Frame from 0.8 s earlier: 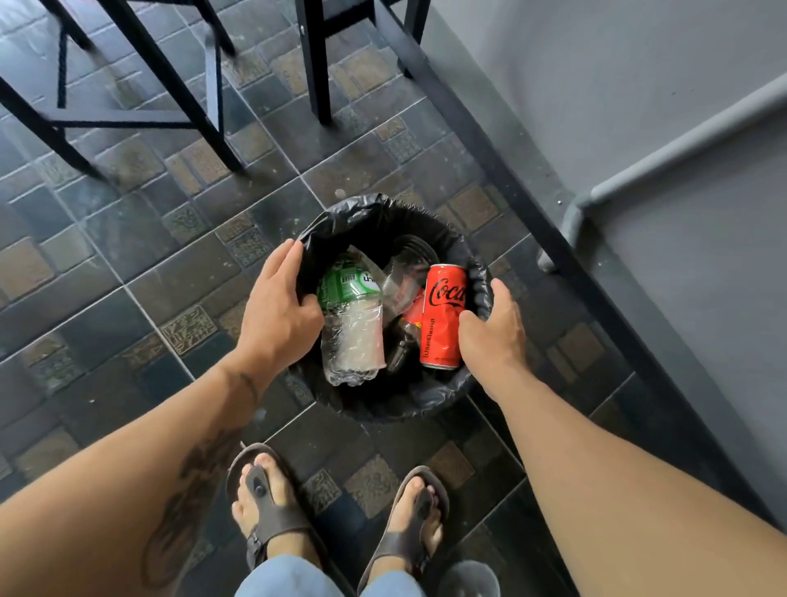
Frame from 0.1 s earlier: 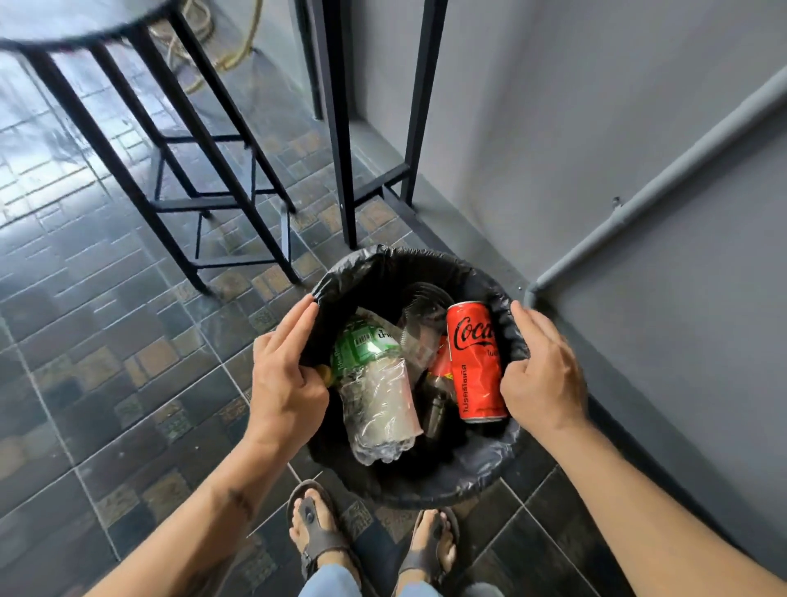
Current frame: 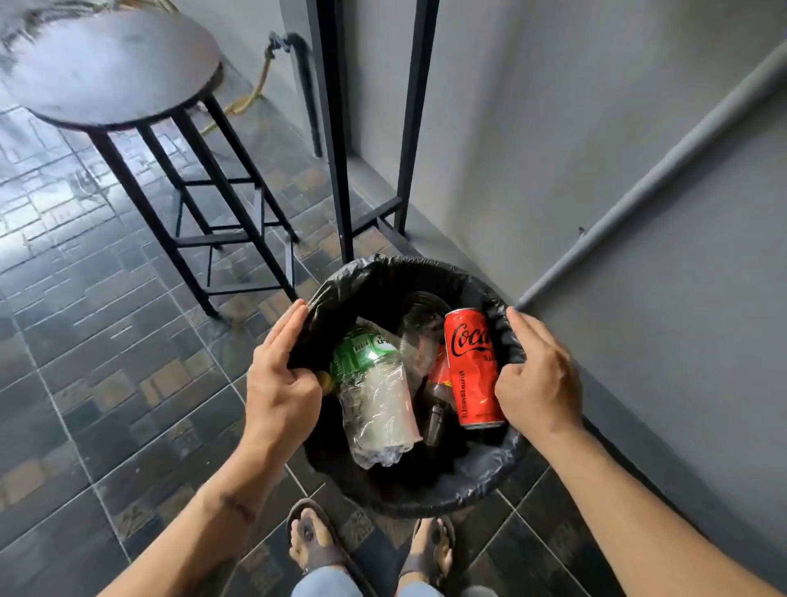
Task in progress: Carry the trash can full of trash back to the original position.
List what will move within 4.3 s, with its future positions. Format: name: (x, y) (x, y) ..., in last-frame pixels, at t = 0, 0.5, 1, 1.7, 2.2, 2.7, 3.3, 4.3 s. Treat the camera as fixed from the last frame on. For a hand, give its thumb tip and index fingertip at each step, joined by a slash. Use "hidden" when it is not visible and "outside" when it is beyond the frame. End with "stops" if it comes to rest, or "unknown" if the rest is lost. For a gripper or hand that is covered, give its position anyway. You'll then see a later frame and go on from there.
black-lined trash can full of trash: (408, 385) outside hidden hidden hidden hidden hidden outside
left hand: (298, 382)/(312, 306) (100, 400)/(188, 126) unknown
right hand: (518, 371)/(511, 311) outside unknown

